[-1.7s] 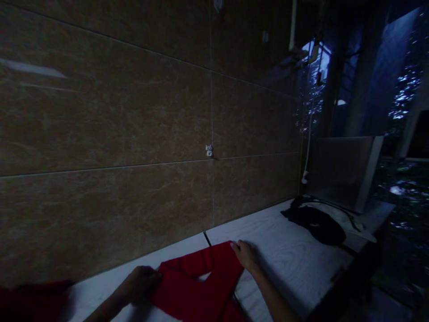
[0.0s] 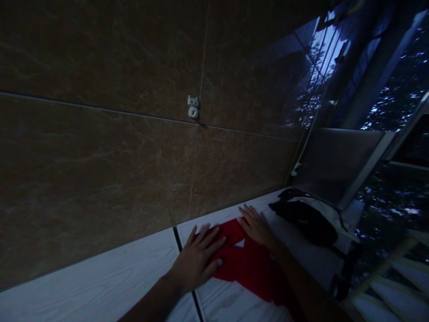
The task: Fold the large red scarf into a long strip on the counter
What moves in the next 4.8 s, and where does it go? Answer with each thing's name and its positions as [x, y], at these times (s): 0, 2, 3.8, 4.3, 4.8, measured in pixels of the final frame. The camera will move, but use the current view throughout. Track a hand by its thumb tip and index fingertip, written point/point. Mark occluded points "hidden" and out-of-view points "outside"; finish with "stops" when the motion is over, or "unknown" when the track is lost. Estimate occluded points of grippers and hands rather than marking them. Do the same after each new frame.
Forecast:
right hand: [239, 222]/[238, 212] [44, 271]/[90, 226] [248, 43]/[252, 44] unknown

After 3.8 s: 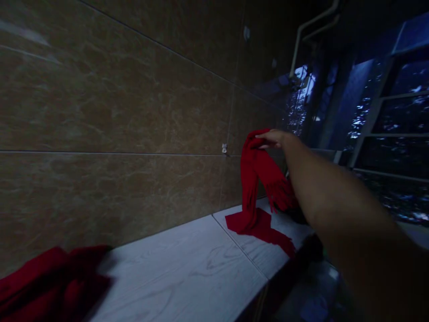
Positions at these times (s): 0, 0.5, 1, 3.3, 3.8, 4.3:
red fringed scarf: [256, 168] hidden hidden [252, 211] hidden hidden
red fringed scarf: hidden hidden outside [269, 173] hidden hidden

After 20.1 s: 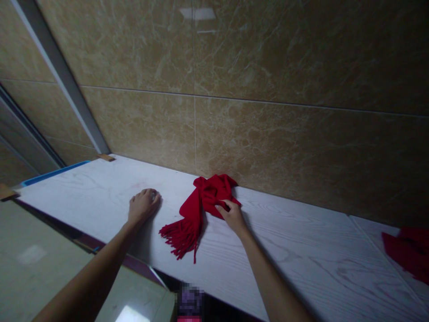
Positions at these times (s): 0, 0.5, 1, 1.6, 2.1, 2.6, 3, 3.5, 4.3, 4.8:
red fringed scarf: [204, 197] [204, 197] [204, 197] [204, 197] [204, 195] [208, 190] [211, 186] [221, 191] stops
left hand: [158, 195]/[155, 194] [158, 195]/[156, 194] [158, 195]/[156, 194] [158, 195]/[156, 194] [160, 195]/[156, 189] [165, 199]/[168, 195] [198, 217]/[197, 205] [201, 222]/[197, 209] [197, 220]/[196, 208] [194, 219]/[196, 208]

